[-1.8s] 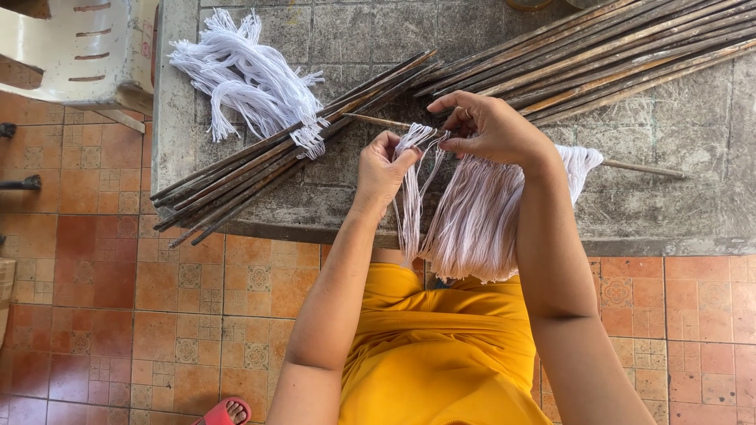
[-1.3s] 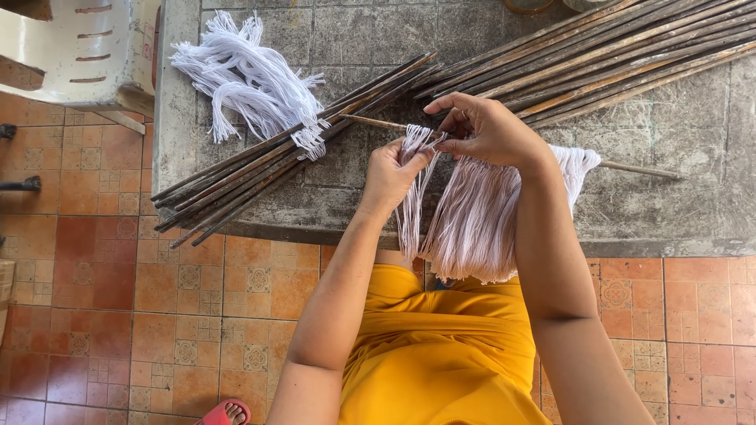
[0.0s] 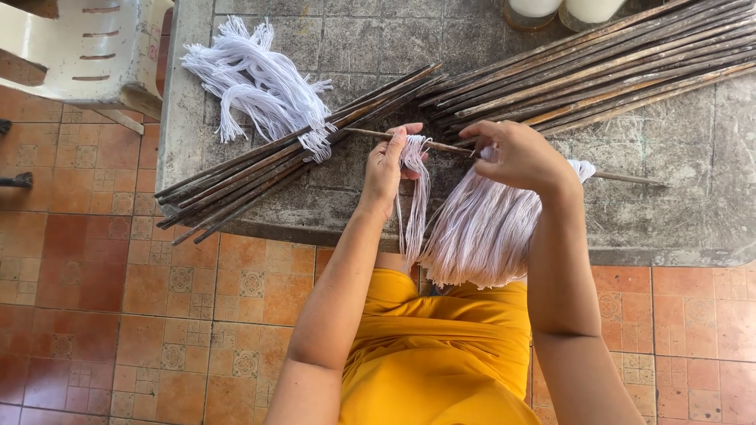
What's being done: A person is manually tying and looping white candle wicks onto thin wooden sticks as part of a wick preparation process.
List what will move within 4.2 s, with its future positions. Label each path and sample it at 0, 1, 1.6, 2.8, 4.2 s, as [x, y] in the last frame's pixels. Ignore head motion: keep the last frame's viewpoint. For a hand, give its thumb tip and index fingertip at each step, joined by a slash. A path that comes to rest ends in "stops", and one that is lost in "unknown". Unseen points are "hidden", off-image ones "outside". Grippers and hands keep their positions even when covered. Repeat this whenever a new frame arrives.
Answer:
left hand: [400, 131]/[418, 127] [407, 196]/[382, 199] [402, 283]/[401, 299] [413, 166]/[412, 160] [416, 165]/[413, 157]
right hand: [475, 169]/[461, 138] [428, 153]/[421, 132] [420, 153]/[420, 132] [418, 155]/[415, 129] [422, 155]/[420, 127]

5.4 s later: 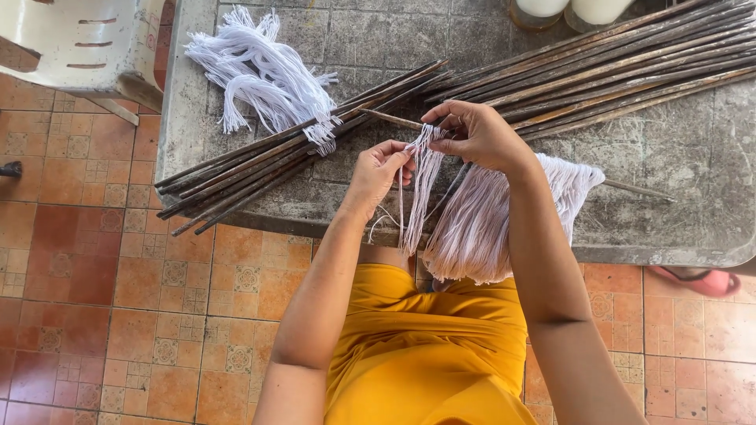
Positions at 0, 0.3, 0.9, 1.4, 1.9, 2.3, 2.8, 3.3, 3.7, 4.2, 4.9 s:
bare thin wooden stick: hidden hidden hidden hidden hidden hidden hidden hidden hidden outside [370, 188]
left hand: [411, 153]/[416, 151] [415, 158]/[416, 147] [431, 164]/[422, 155] [420, 160]/[419, 150] [423, 157]/[424, 152] [428, 162]/[424, 155] [446, 161]/[434, 157] [520, 150]/[514, 132] [583, 132]/[583, 122] [685, 33]/outside [351, 220]/[363, 188]
right hand: [432, 149]/[427, 121] [431, 149]/[427, 122] [431, 147]/[429, 121] [436, 150]/[430, 119] [438, 149]/[434, 117] [436, 148]/[433, 117] [434, 150]/[432, 118] [453, 164]/[451, 142] [453, 160]/[447, 146] [460, 162]/[457, 149] [451, 154]/[453, 144]

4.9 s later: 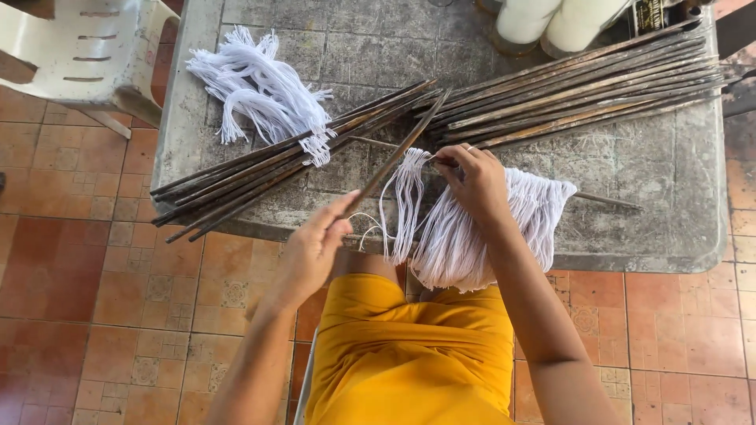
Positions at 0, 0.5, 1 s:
bare thin wooden stick: [360, 196] [231, 227] [254, 215]
left hand: [342, 226]/[354, 196] [295, 203]/[292, 195] [322, 200]/[321, 192]

